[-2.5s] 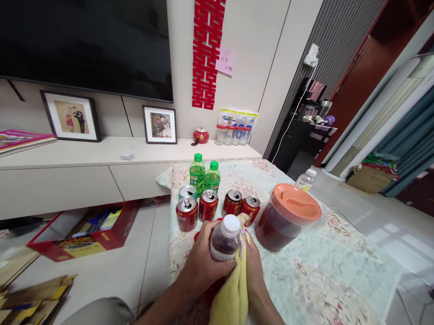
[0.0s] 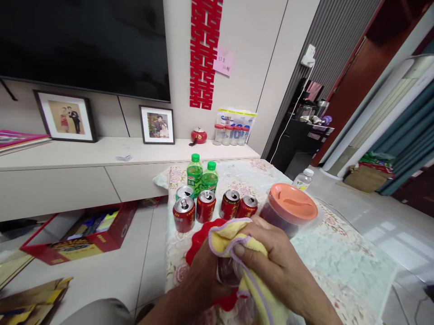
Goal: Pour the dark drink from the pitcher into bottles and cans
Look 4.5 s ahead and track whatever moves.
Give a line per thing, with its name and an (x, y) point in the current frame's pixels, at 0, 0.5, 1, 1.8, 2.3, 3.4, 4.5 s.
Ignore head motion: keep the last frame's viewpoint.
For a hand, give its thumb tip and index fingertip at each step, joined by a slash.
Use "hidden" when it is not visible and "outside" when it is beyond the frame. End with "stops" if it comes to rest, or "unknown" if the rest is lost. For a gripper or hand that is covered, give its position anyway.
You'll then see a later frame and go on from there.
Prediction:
yellow cloth: (245, 262) (272, 265) (271, 286) (279, 287) stops
clear white-capped bottle with floral label: (229, 269) (220, 244) (230, 251) (247, 248) (366, 295) (316, 199) (320, 195)
left hand: (237, 278)/(239, 235) (232, 259)/(217, 226) (239, 270)/(226, 227) (220, 244)/(217, 217) (225, 237)/(223, 226) (220, 238)/(218, 233) (176, 265)/(176, 254)
right hand: (233, 242)/(231, 257) (266, 260)/(268, 249) (269, 270)/(262, 247) (262, 229)/(265, 230) (388, 255)/(375, 249) (318, 187)/(321, 183) (319, 216)/(316, 214)

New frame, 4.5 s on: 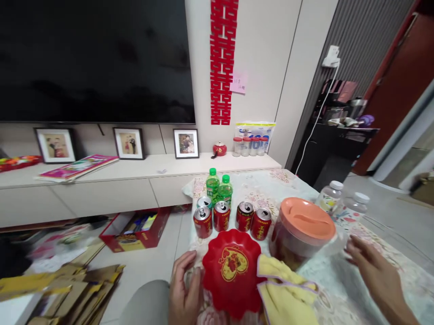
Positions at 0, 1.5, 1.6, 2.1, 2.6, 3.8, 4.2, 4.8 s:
green plastic bottle: (225, 192) (236, 177) (240, 176) (230, 255) (236, 257) (238, 243) (238, 246) (238, 250)
green bottle cap: (226, 179) (232, 157) (234, 152) (230, 227) (237, 233) (238, 238) (242, 240) (333, 297)
left hand: (195, 265)/(196, 256) (235, 164)/(236, 156) (237, 158)/(238, 149) (235, 237)/(234, 215) (241, 243)/(237, 235) (246, 241)/(245, 234) unknown
right hand: (348, 238)/(347, 235) (323, 265)/(320, 261) stops

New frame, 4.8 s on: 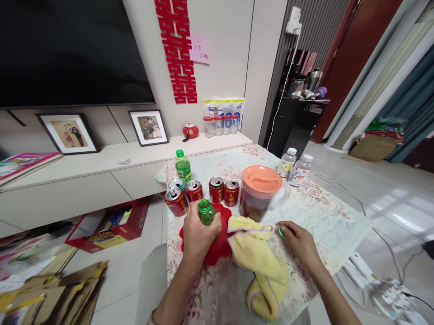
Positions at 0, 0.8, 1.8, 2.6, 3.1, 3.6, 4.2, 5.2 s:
clear pitcher with orange lid: (258, 192) (258, 192) (258, 195) (247, 199) stops
left hand: (216, 212)/(207, 204) (217, 215)/(205, 205) (220, 219)/(207, 204) stops
right hand: (280, 225)/(276, 227) (288, 198)/(284, 194) (282, 173)/(293, 188) (266, 170)/(280, 183) (261, 171)/(275, 182) unknown

